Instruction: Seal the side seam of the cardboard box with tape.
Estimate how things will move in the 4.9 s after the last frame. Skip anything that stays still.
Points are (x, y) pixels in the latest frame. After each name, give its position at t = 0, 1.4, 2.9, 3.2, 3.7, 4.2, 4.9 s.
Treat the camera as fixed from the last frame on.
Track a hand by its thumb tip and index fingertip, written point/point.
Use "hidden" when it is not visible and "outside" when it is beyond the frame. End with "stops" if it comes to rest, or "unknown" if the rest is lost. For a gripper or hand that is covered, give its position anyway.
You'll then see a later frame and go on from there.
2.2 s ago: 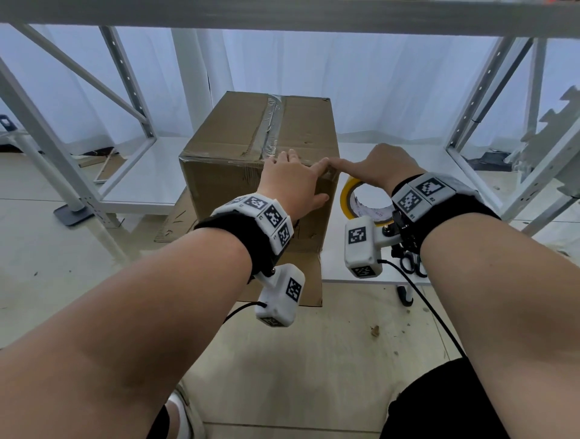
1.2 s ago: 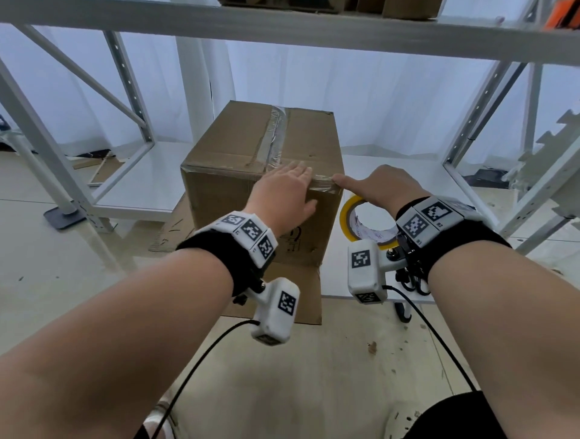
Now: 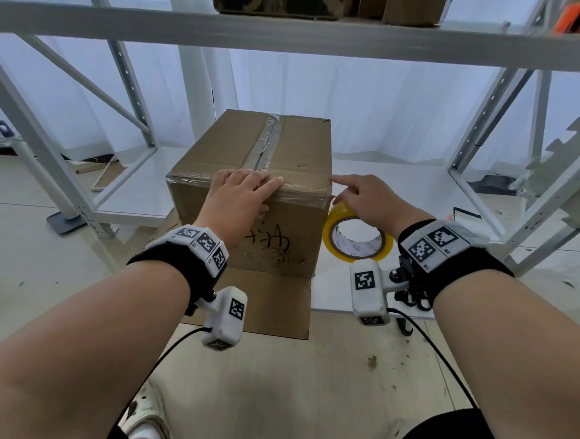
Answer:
brown cardboard box: (258, 186) (245, 180) (255, 166) (282, 171) (295, 168) (294, 172) (296, 177)
yellow tape roll: (357, 234) (357, 234) (357, 234) (357, 234) (357, 234) (357, 234) (255, 239)
left hand: (266, 201)/(279, 174) (256, 204)/(268, 188) (267, 168)/(246, 155) (274, 167)/(263, 151) (263, 164)/(256, 150) (241, 186)/(213, 185) (249, 207)/(247, 216)
right hand: (345, 189)/(327, 175) (303, 198)/(296, 166) (304, 141)/(320, 132) (334, 150)/(353, 144) (331, 155)/(330, 142) (243, 180)/(237, 171) (244, 189)/(235, 168)

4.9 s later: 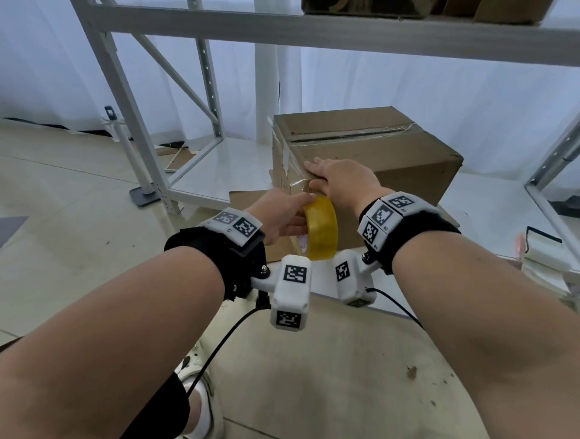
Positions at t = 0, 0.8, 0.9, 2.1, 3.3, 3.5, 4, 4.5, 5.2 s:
yellow tape roll: (319, 226) (314, 243) (314, 243) (308, 241) (309, 238) (309, 251) stops
left hand: (316, 196)/(312, 204) (311, 197)/(283, 184) (310, 176)/(305, 154) (316, 186)/(316, 172) (314, 194)/(313, 173) (315, 193)/(314, 173) (302, 219)/(306, 182) (316, 181)/(312, 172) (318, 186)/(314, 171)
right hand: (311, 179)/(304, 159) (311, 182)/(309, 162) (320, 173)/(316, 164) (310, 206)/(312, 224) (309, 215)/(310, 228) (308, 226)/(312, 239) (307, 218)/(310, 234) (308, 222)/(312, 237) (309, 219)/(316, 239)

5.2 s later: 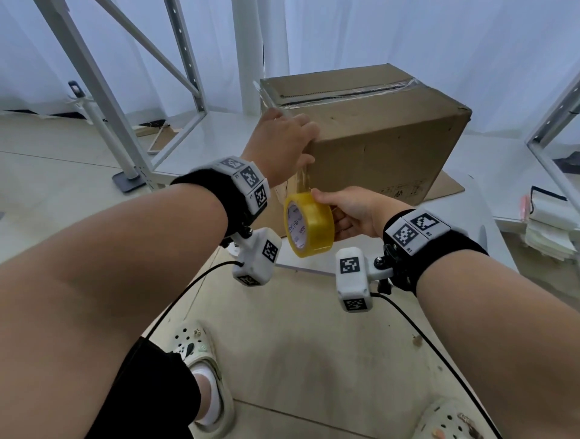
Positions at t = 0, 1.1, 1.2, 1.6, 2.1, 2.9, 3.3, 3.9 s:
yellow tape roll: (309, 224) (304, 207) (304, 207) (304, 207) (304, 207) (317, 228) (310, 228) (311, 227)
black-handled scissors: hidden (492, 269) (492, 269) (481, 263) (466, 202) (297, 148) (290, 142) (292, 142)
left hand: (317, 154)/(311, 138) (428, 210)/(422, 196) (429, 221)/(422, 209) (404, 223)/(398, 215) (394, 197)/(394, 194) (318, 199)/(290, 193) (303, 197)/(297, 199) (321, 199)/(300, 200)
right hand: (308, 193)/(317, 214) (495, 248)/(500, 257) (504, 260)/(508, 266) (478, 271)/(498, 250) (448, 226)/(460, 209) (317, 169)/(313, 144) (303, 168)/(301, 140) (305, 166)/(303, 142)

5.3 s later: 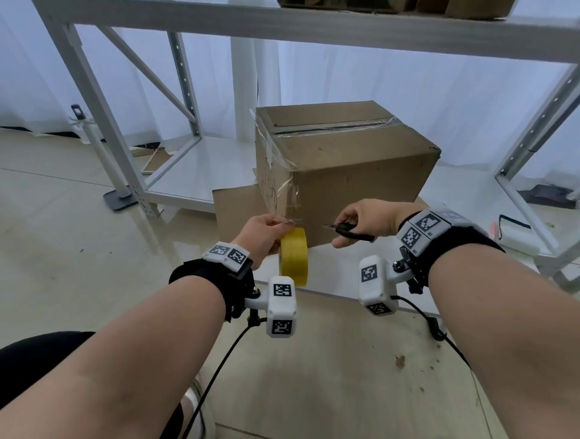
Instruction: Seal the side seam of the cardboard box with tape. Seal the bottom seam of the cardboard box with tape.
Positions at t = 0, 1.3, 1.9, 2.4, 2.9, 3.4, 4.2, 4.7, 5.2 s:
brown cardboard box: (343, 169) (343, 169) (343, 169) (343, 169) (343, 169) (343, 169) (330, 168) (270, 168) (279, 169)
yellow tape roll: (294, 256) (303, 278) (421, 251) (429, 244) (429, 238) stops
black-handled scissors: (337, 228) (359, 240) (461, 290) (462, 283) (448, 284) hidden hidden hidden hidden
left hand: (293, 225)/(291, 227) (317, 250)/(313, 251) (437, 266)/(439, 268) (432, 257)/(453, 236) (398, 232)/(405, 225) (285, 146)/(294, 141) (281, 180)/(290, 148) (296, 186)/(295, 159) (328, 180)/(333, 157)
right hand: (329, 245)/(333, 230) (354, 257)/(364, 248) (448, 306)/(477, 309) (462, 297)/(480, 296) (450, 286)/(450, 286) (349, 170)/(343, 144) (328, 178)/(318, 153) (332, 163)/(312, 143) (338, 195)/(369, 160)

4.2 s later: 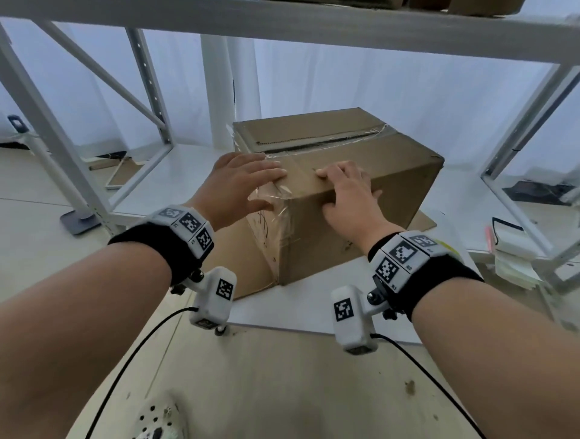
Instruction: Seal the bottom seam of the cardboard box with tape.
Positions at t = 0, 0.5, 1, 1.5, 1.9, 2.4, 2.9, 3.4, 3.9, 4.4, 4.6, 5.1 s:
brown cardboard box: (331, 190) (260, 193) (273, 197) (273, 198) (270, 199) (282, 194) (278, 203) (276, 204) (279, 201) (278, 202) (273, 202) (271, 201)
left hand: (274, 207)/(283, 169) (295, 217)/(291, 183) (333, 210)/(337, 180) (327, 210)/(336, 180) (325, 210)/(332, 181) (345, 203)/(348, 177) (216, 210)/(227, 176) (195, 212)/(201, 187) (196, 199)/(198, 196) (208, 194)/(209, 184) (192, 206)/(196, 183) (214, 196)/(211, 174)
right hand: (330, 202)/(316, 174) (335, 186)/(309, 162) (346, 227)/(378, 181) (364, 219)/(353, 221) (360, 233)/(346, 230) (370, 221)/(379, 170) (316, 212)/(316, 196) (276, 206)/(276, 195) (259, 206)/(249, 200) (254, 209)/(243, 202) (256, 215)/(245, 211) (262, 214)/(263, 190)

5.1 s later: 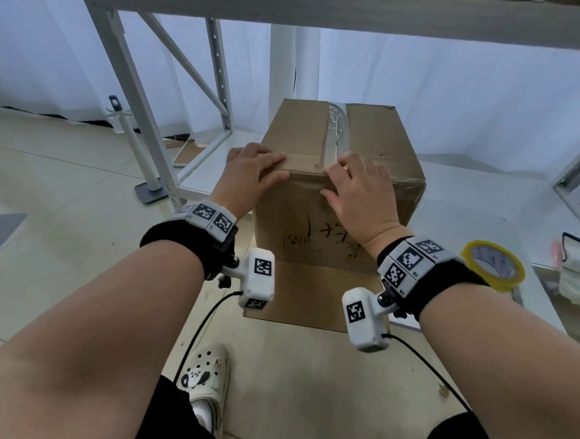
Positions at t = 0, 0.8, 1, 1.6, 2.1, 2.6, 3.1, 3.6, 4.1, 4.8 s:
left hand: (285, 172)/(283, 153) (299, 178)/(291, 151) (300, 183)/(291, 151) (319, 193)/(311, 159) (348, 173)/(340, 161) (366, 183)/(352, 159) (369, 196)/(362, 161) (377, 200)/(368, 164) (406, 187)/(410, 162) (405, 187)/(410, 162)
right hand: (326, 193)/(330, 171) (330, 195)/(334, 197) (327, 210)/(334, 211) (332, 181)/(340, 160) (372, 164)/(362, 149) (377, 160)/(372, 160) (437, 166)/(428, 159) (435, 168)/(440, 167) (414, 214)/(412, 213) (432, 218)/(423, 214)

